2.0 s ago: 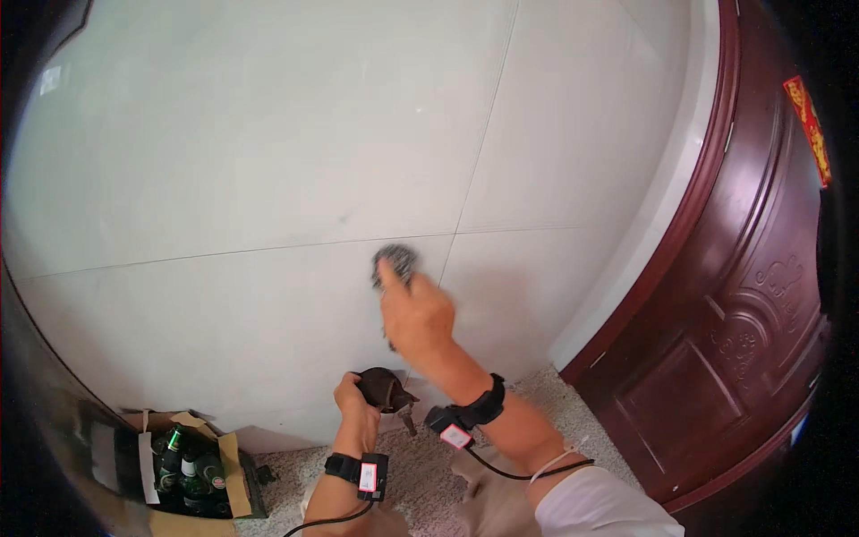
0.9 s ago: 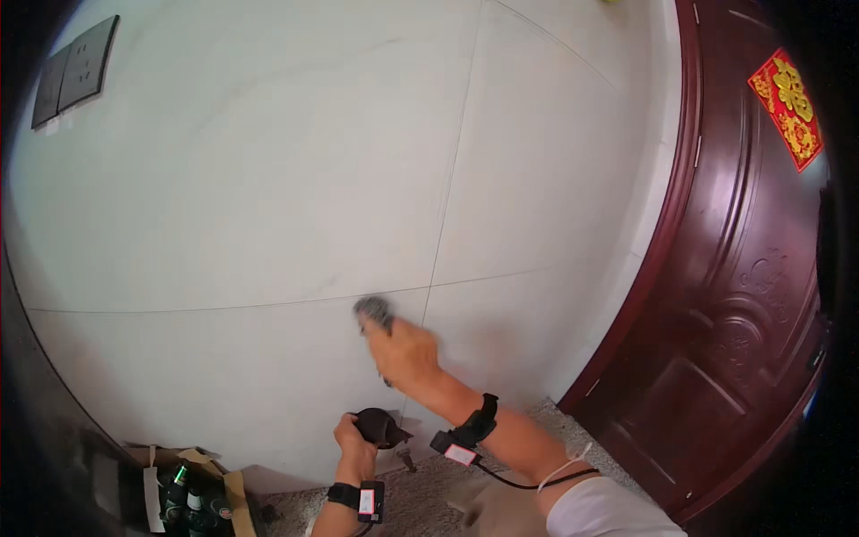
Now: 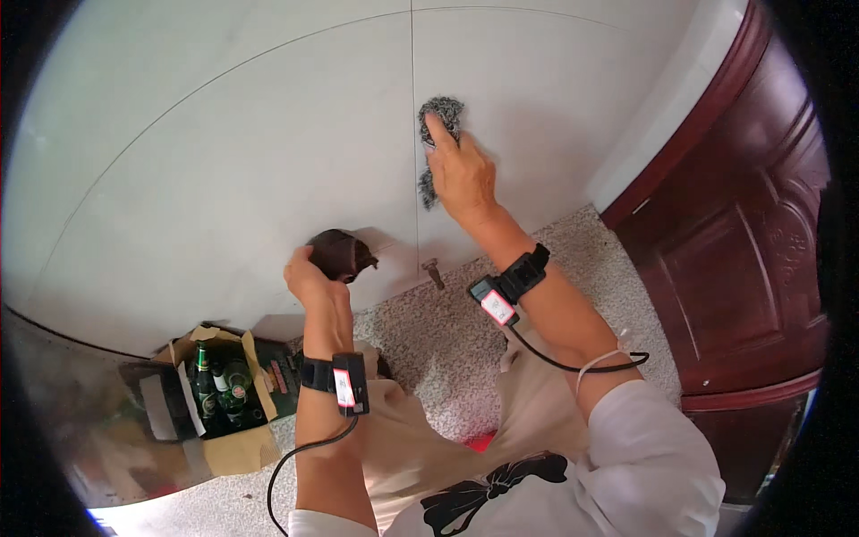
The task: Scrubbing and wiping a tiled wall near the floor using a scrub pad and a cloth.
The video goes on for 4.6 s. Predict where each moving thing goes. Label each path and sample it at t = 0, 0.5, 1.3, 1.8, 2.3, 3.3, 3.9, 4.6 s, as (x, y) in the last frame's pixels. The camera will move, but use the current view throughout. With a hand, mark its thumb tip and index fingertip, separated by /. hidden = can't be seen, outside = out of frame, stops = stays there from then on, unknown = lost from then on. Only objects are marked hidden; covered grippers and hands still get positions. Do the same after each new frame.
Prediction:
steel wool scrub pad: (442, 121) (390, 188) (415, 199) (410, 193) (444, 123) (422, 182) (445, 196) (464, 208)
dark brown cloth: (340, 255) (311, 268) (315, 248) (314, 250) (313, 249) (320, 236) outside hidden
left hand: (305, 247)/(305, 246) (282, 261)/(275, 259) (314, 241)/(296, 237) (312, 244)/(296, 238) (315, 245)/(296, 238) (329, 241)/(291, 222) outside unknown
right hand: (433, 153)/(419, 128) (407, 211)/(390, 200) (426, 217)/(408, 203) (421, 217)/(402, 202) (428, 160)/(423, 118) (417, 215)/(411, 179) (436, 220)/(441, 187) (453, 221)/(468, 190)

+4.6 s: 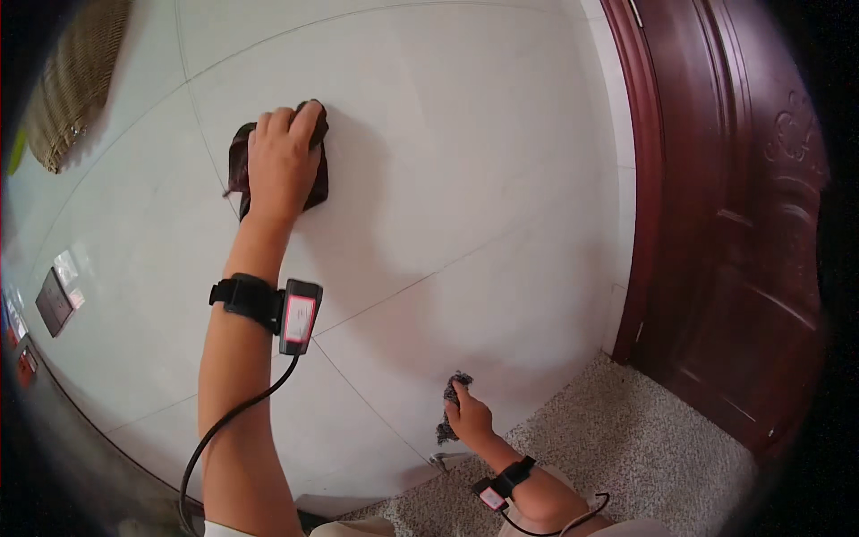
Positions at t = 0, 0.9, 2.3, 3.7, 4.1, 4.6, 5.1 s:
steel wool scrub pad: (455, 395) (456, 394) (455, 394) (465, 396) (470, 392) stops
dark brown cloth: (278, 161) (286, 141) (192, 79) (271, 207) (380, 389) (205, 259) (344, 390)
left hand: (313, 151)/(323, 120) (319, 135)/(330, 107) (212, 45)/(200, 27) (302, 189)/(308, 156) (405, 395)/(416, 381) (226, 221)/(210, 194) (367, 382)/(360, 368)
right hand: (447, 405)/(457, 382) (448, 403)/(458, 382) (449, 407)/(455, 384) (462, 402)/(467, 381) (463, 397)/(468, 379) (467, 397)/(473, 376) (469, 396)/(475, 376)

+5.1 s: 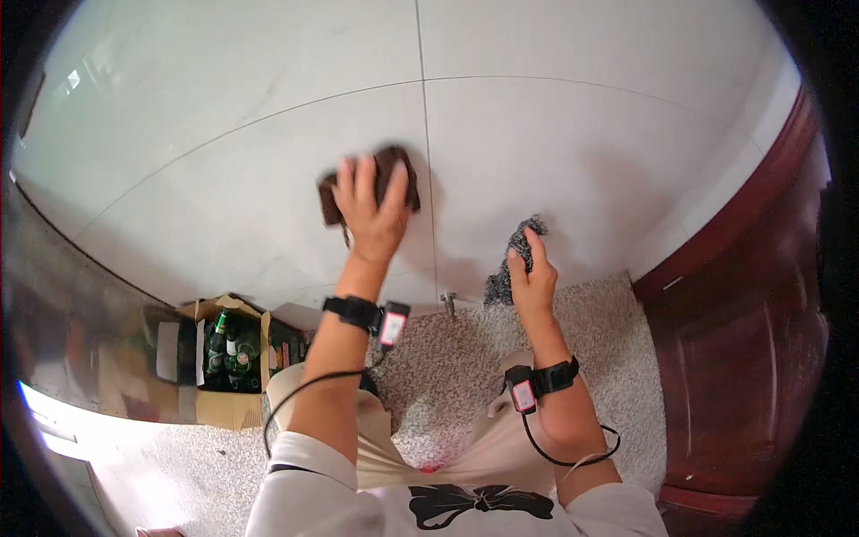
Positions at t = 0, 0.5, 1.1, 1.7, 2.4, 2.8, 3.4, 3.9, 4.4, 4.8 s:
steel wool scrub pad: (519, 247) (517, 247) (556, 253) (537, 248) (522, 239) (519, 236) (529, 237) (536, 250) (543, 242) (548, 244)
dark brown cloth: (368, 188) (331, 87) (427, 267) (410, 244) outside (463, 111) hidden hidden (405, 88) (344, 96)
left hand: (402, 186)/(403, 164) (381, 98)/(400, 64) (437, 279)/(458, 271) (420, 267)/(434, 256) outside (494, 134)/(513, 117) unknown
right hand: (515, 251)/(528, 231) (513, 253)/(526, 232) (554, 247)/(573, 236) (528, 247)/(547, 236) (515, 238)/(532, 227) (513, 234)/(529, 225) (527, 232)/(540, 222) (538, 249)/(551, 238) (542, 238)/(556, 229) (548, 238)/(560, 230)

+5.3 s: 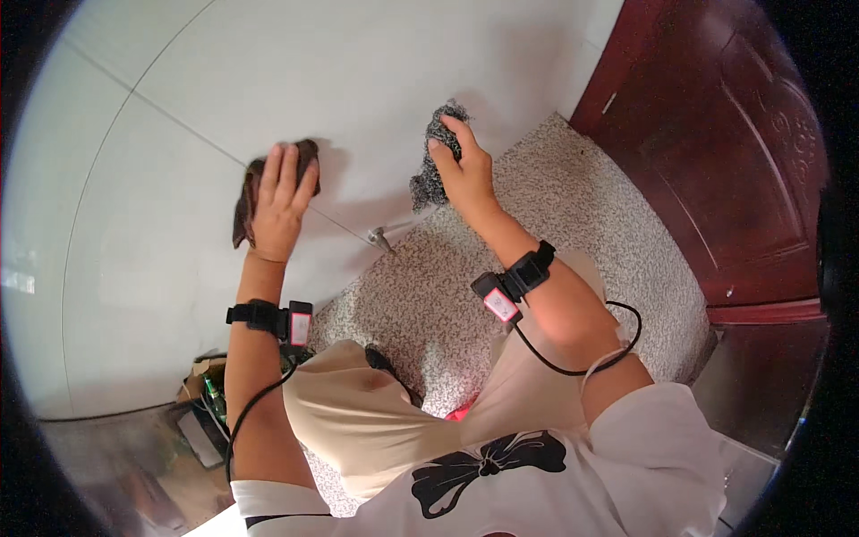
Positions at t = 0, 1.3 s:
steel wool scrub pad: (442, 141) (608, 218)
dark brown cloth: (275, 188) (415, 213)
left hand: (298, 186)/(312, 161) (428, 222)/(437, 210)
right hand: (435, 143)/(447, 124) (613, 208)/(607, 206)

